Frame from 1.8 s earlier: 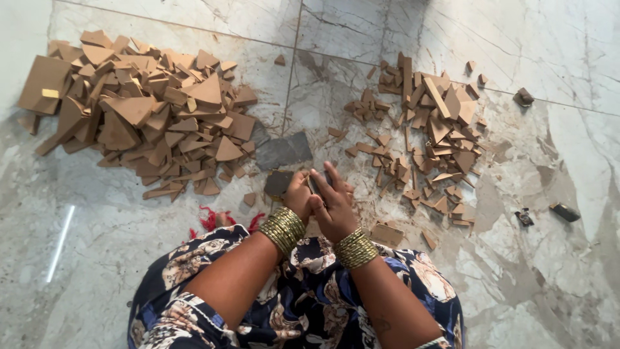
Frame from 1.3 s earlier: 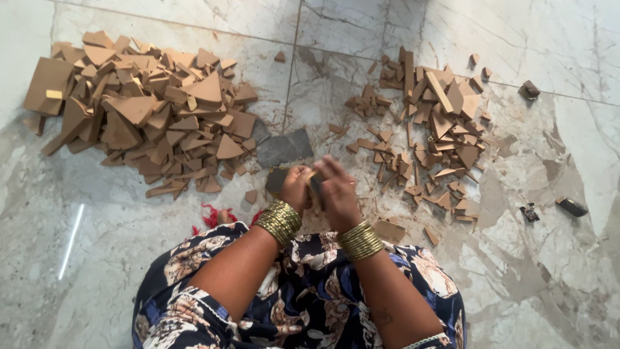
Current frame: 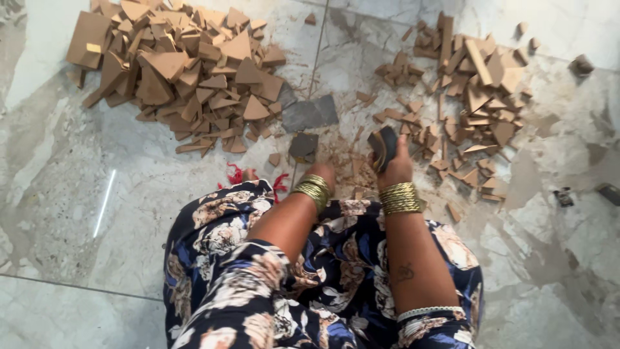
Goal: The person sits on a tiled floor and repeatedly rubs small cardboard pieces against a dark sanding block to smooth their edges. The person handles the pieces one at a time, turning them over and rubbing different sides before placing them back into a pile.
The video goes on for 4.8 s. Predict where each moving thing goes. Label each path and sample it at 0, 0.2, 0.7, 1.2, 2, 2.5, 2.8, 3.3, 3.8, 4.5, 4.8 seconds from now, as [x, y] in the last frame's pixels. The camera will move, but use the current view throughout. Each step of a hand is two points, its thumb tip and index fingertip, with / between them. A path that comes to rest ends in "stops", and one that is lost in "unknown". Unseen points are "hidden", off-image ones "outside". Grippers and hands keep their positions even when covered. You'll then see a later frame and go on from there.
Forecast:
dark sanding block: [383, 146] [342, 174] [325, 205] [368, 230] [370, 163] [367, 154] [364, 152] [362, 156] [353, 159] [342, 161] [336, 164]
small triangular cardboard piece: [332, 156] [333, 159] [342, 190] [353, 230] [357, 174] [351, 155] [356, 167] [344, 154] [339, 154] [333, 153] [331, 152]
left hand: [339, 174]/[334, 168] [334, 145]/[339, 151] [323, 182]/[334, 183] [348, 219]/[353, 217] [351, 168]/[356, 167] [345, 145]/[356, 150] [361, 162]/[367, 161] [339, 137]/[342, 153] [337, 147]/[346, 155] [331, 143]/[339, 150] [324, 135]/[332, 143]
right hand: [407, 132]/[385, 131] [361, 158]/[348, 146] [340, 203]/[334, 180] [380, 223]/[372, 201] [379, 156]/[372, 144] [380, 146]/[371, 138] [370, 149]/[360, 141] [362, 166]/[361, 145] [352, 167]/[351, 148] [345, 174]/[343, 153] [342, 177]/[341, 156]

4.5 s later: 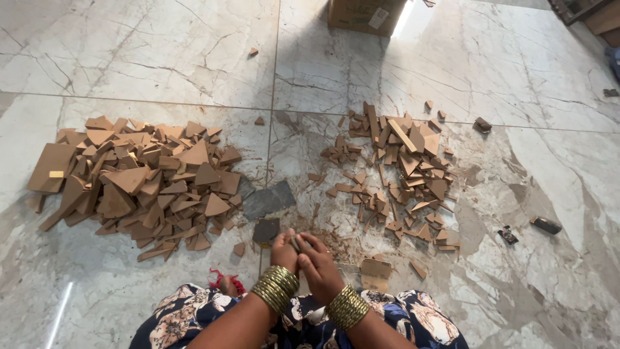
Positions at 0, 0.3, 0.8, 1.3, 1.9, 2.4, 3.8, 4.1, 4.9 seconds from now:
dark sanding block: [297, 244] [292, 248] [293, 248] [293, 246] [303, 240] [300, 246] [319, 241] [309, 240] [326, 231]
small triangular cardboard piece: [292, 236] [289, 234] [288, 236] [287, 236] hidden hidden hidden hidden [325, 254]
left hand: [289, 227]/[297, 231] [281, 220]/[290, 226] [282, 226]/[289, 228] [282, 228]/[293, 232] [304, 243]/[308, 240] [286, 224]/[290, 223] [314, 241]/[321, 240] [307, 239]/[312, 236] [322, 244]/[327, 244]
right hand: [302, 256]/[297, 236] [299, 260]/[296, 239] [299, 261]/[294, 240] [301, 260]/[296, 239] [308, 249]/[306, 230] [306, 253]/[305, 229] [320, 241]/[315, 225] [312, 246]/[309, 228] [327, 235]/[320, 225]

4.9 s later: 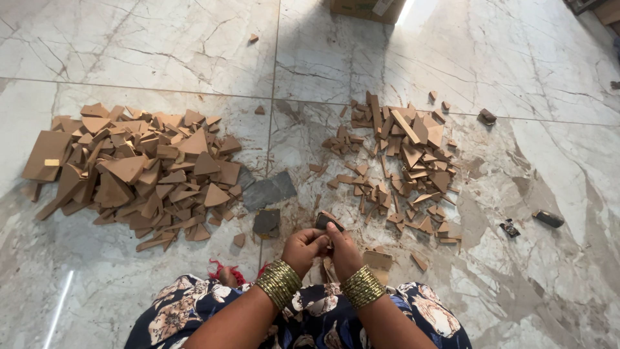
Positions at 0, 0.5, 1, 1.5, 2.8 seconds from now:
dark sanding block: [327, 223] [332, 228] [316, 202] [388, 225] [325, 226]
left hand: [324, 236]/[328, 236] [329, 239]/[333, 238] [293, 208]/[299, 210] [259, 186]/[257, 180] [313, 223]/[314, 219]
right hand: [329, 227]/[321, 216] [334, 228]/[329, 226] [314, 195]/[312, 199] [383, 232]/[382, 217] [321, 224]/[320, 216]

